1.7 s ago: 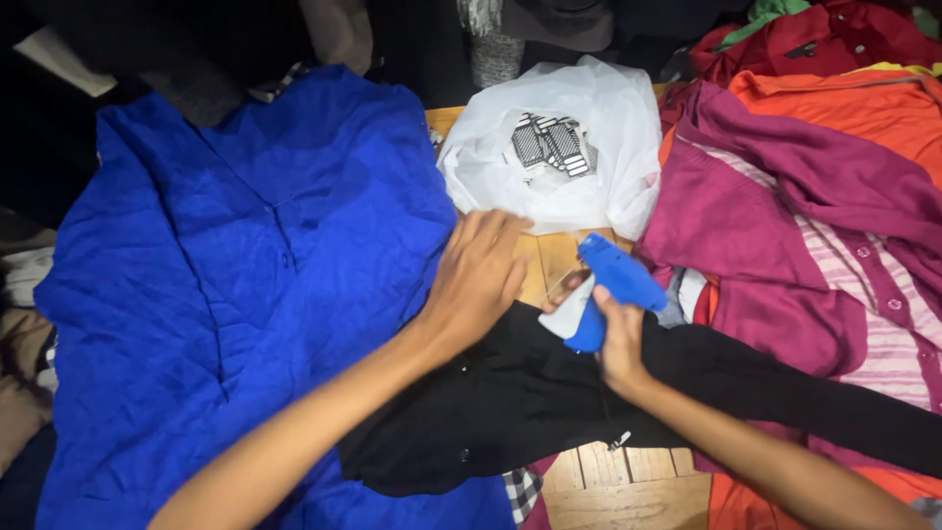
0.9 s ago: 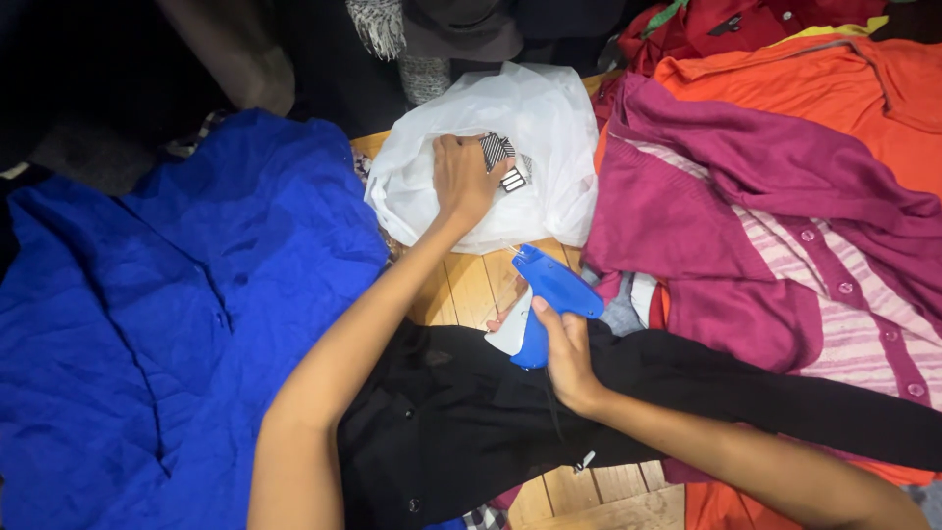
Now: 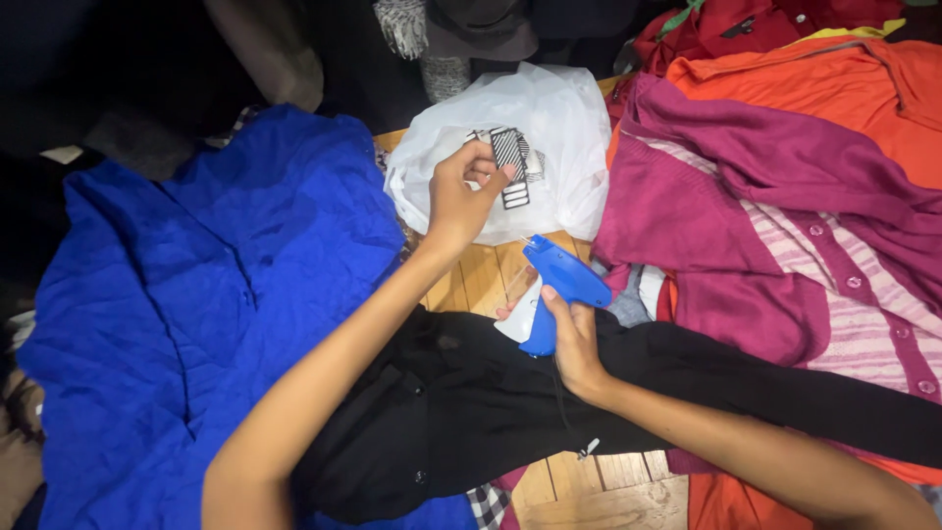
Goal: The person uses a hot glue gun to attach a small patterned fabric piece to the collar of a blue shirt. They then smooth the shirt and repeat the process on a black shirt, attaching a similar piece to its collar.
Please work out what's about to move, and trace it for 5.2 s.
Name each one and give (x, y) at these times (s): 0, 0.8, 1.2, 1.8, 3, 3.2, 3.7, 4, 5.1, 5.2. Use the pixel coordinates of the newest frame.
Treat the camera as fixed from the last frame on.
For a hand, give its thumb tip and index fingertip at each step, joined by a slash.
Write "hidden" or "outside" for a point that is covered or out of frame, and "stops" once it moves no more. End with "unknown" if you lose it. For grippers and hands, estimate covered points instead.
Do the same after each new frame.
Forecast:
blue and white tagging gun: (556, 289) (528, 329) (515, 335) (512, 341) (523, 335) (526, 334) (522, 335) (521, 335) (510, 347) (510, 347)
black and white striped tag: (509, 165) (429, 341) (432, 332) (430, 338) (487, 345) (491, 345) (487, 348) (486, 348) (468, 358) (468, 358)
black buttoned long-sleeve shirt: (493, 405) (493, 405) (493, 405) (493, 405) (493, 405) (493, 405) (493, 405) (466, 424) stops
left hand: (510, 169)/(501, 161) (441, 332)/(428, 337) (446, 333)/(422, 341) (445, 336)/(430, 336) (433, 325)/(437, 313) (403, 310)/(399, 340) (401, 324)/(375, 300) (392, 327)/(383, 329) (421, 332)/(428, 326) (420, 333)/(427, 325)
right hand: (542, 284)/(526, 267) (525, 329)/(495, 342) (513, 335)/(491, 353) (505, 342)/(486, 361) (522, 334)/(496, 343) (522, 335)/(498, 343) (518, 335)/(495, 345) (516, 338)/(492, 347) (505, 358)/(481, 367) (505, 358)/(481, 367)

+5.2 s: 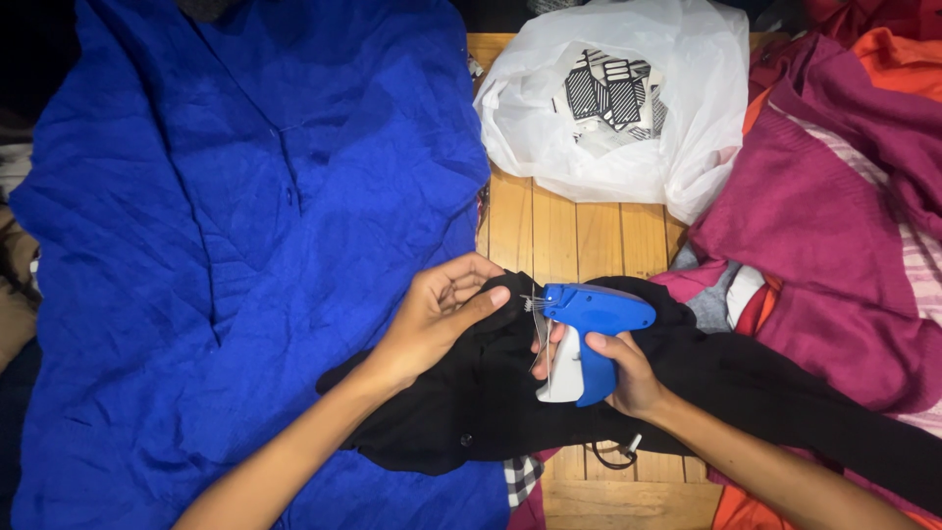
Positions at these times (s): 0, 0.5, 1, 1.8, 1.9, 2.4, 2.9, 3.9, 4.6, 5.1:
black and white striped tag: (540, 327) (541, 331) (541, 335) (521, 345) (521, 345) (523, 346) (521, 342) (507, 285) (489, 281) (502, 260)
left hand: (504, 291)/(508, 283) (507, 296)/(516, 289) (515, 307)/(515, 289) (527, 314)/(524, 302) (527, 314)/(524, 302) (530, 317)/(529, 301) (530, 311)/(527, 302) (468, 258)/(464, 258) (441, 250)/(438, 248) (441, 249)/(436, 248)
right hand: (588, 338)/(550, 338) (593, 341)/(553, 342) (594, 344)/(553, 347) (579, 344)/(544, 352) (577, 343)/(541, 353) (579, 334)/(561, 359) (576, 336)/(545, 351) (572, 337)/(538, 344) (579, 348)/(543, 356) (597, 327)/(557, 337)

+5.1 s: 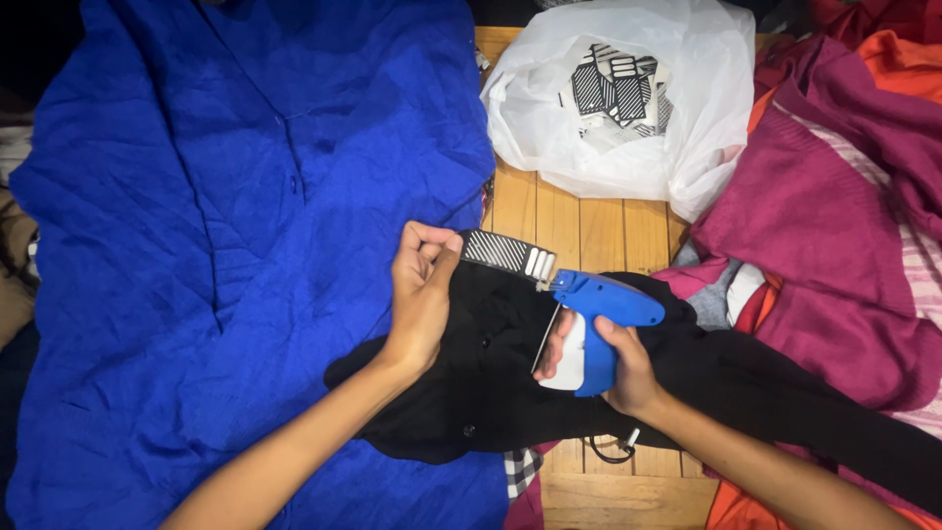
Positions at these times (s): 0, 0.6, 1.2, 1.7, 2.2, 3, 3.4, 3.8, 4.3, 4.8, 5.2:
blue and white tagging gun: (601, 317) (600, 312) (597, 308) (780, 93) (590, 124) (607, 131) stops
black and white striped tag: (506, 255) (493, 246) (500, 247) (494, 251) (493, 247) (490, 256) (457, 282) (432, 282) (461, 308) (479, 317) (395, 291)
black buttoned long-sleeve shirt: (515, 380) (515, 379) (513, 380) (543, 368) (542, 365) (547, 365) (542, 376) (533, 352) (536, 368) (532, 365) (495, 362)
left hand: (445, 243)/(439, 242) (447, 242)/(442, 241) (455, 243)/(445, 242) (459, 249)/(451, 253) (459, 248)/(451, 251) (474, 277)/(472, 251) (395, 256)/(418, 255) (351, 236)/(372, 248) (398, 418)/(395, 308) (414, 395)/(407, 348) (347, 386)/(320, 358)
right hand: (600, 324)/(559, 333) (601, 314)/(561, 326) (599, 311)/(557, 319) (744, 169)/(701, 101) (610, 142)/(600, 94) (552, 229)/(541, 221) (551, 329)/(558, 302) (690, 183)/(695, 211) (641, 393)/(608, 295) (649, 331)/(618, 308) (691, 333)/(614, 280)

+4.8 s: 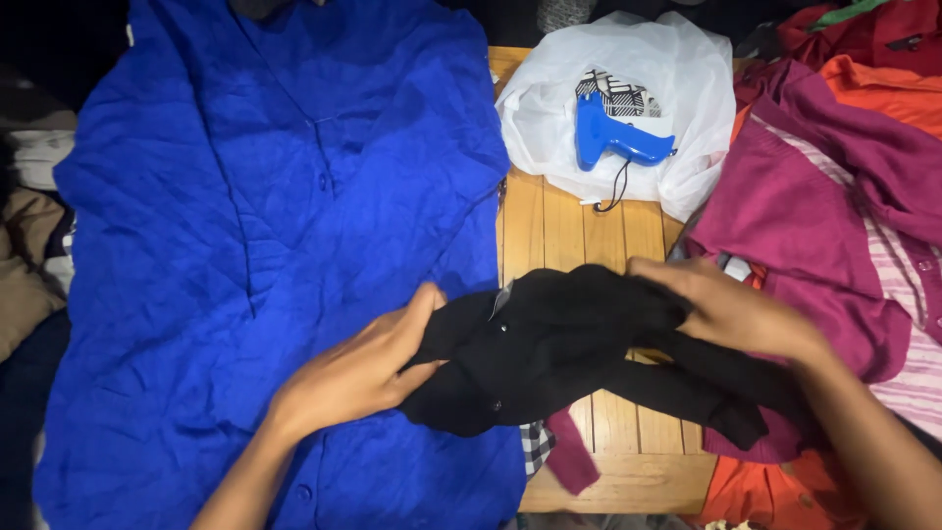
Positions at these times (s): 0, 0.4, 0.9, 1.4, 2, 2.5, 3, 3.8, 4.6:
black and white striped tag: (502, 299) (429, 272) (297, 321) (34, 429) (116, 315) (73, 179) (98, 68) (264, 51) (196, 56)
black buttoned long-sleeve shirt: (552, 342) (525, 331) (422, 420) outside (286, 422) (259, 319) (270, 232) (371, 215) (267, 200)
left hand: (446, 367)/(439, 325) (396, 349)/(372, 323) (259, 414)/(252, 332) (27, 514)/(74, 416) outside/(4, 328) outside outside outside/(144, 6) (231, 284)/(222, 262)
right hand: (655, 312)/(626, 292) (696, 304)/(628, 258) (605, 349)/(603, 347) (423, 419)/(418, 403) (426, 262)/(436, 275) (495, 78)/(486, 88) outside (476, 30)/(494, 21) (335, 256)/(348, 258)

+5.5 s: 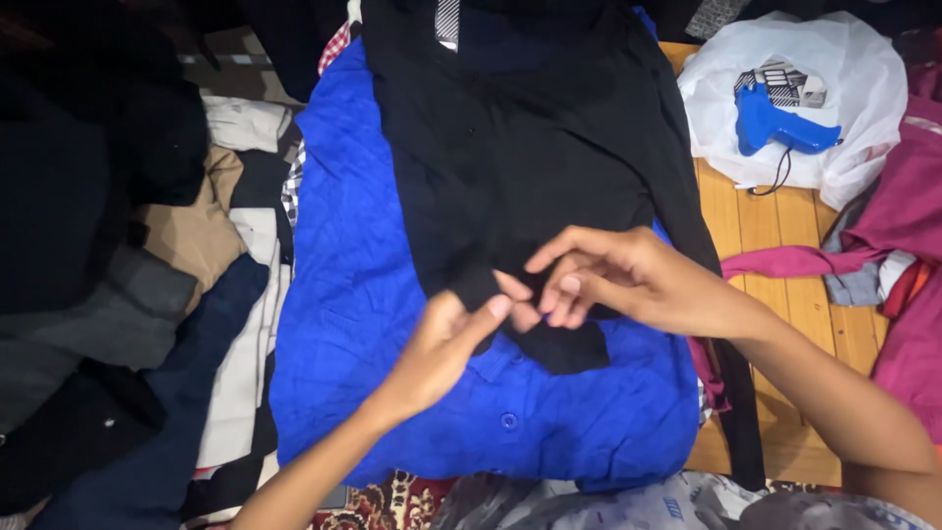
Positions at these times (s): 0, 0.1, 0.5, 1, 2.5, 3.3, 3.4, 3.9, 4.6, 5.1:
left hand: (507, 299)/(530, 293) (461, 288)/(482, 283) (466, 327)/(409, 271) (468, 330)/(444, 278) (324, 305)/(307, 304) (439, 327)/(388, 293) (435, 321)/(397, 291) (345, 295)/(328, 301) (297, 360)/(297, 342) (420, 355)/(397, 335)
right hand: (563, 286)/(528, 275) (574, 280)/(553, 266) (602, 299)/(601, 267) (654, 276)/(650, 258) (761, 297)/(757, 284) (544, 303)/(548, 280) (542, 291)/(558, 282) (563, 299)/(579, 285) (431, 72)/(413, 53) (419, 45)/outside

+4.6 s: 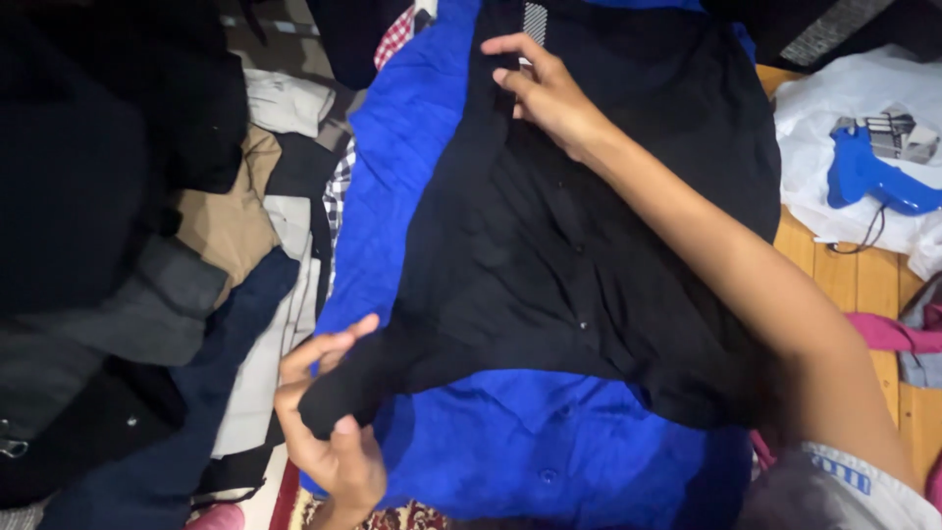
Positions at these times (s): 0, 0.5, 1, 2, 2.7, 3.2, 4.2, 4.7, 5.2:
black buttoned long-sleeve shirt: (603, 236) (567, 204) (588, 216) (603, 203) (645, 199) (644, 201) (628, 201) (617, 203) (656, 220)
left hand: (342, 419)/(337, 385) (455, 390)/(431, 362) (483, 356)/(460, 323) (554, 335)/(571, 322) (775, 368)/(783, 365) (784, 358)/(794, 373) (817, 435)/(833, 411) (803, 478)/(814, 457) (896, 496)/(881, 474)
right hand: (497, 75)/(481, 52) (484, 39)/outside (526, 140)/(516, 111) unknown

